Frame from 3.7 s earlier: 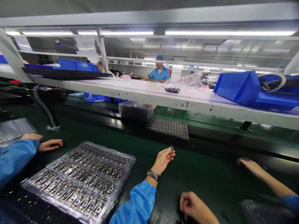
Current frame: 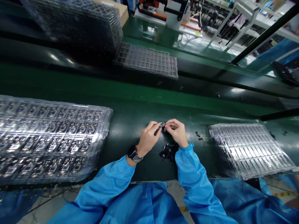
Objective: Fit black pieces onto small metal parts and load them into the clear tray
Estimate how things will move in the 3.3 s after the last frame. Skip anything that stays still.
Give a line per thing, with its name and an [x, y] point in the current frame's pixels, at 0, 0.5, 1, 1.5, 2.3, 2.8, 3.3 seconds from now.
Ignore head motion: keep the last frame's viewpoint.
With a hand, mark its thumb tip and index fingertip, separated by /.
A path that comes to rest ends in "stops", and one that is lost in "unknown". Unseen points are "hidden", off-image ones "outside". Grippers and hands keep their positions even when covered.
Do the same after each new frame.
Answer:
small metal part: [160, 127] [161, 127] [159, 126] [160, 127] [161, 127] [47, 142] [28, 131]
left hand: [161, 128]/[164, 124] [160, 129]/[163, 125] [161, 128]/[163, 123] [161, 129]/[164, 123] [161, 129]/[164, 124] [53, 148]/[53, 140] [35, 130]/[35, 128]
right hand: [164, 126]/[166, 125] [165, 126]/[166, 122] [164, 124]/[165, 123] [164, 124]/[163, 126] [176, 122]/[175, 125] [179, 145]/[179, 143] [176, 142]/[180, 142]

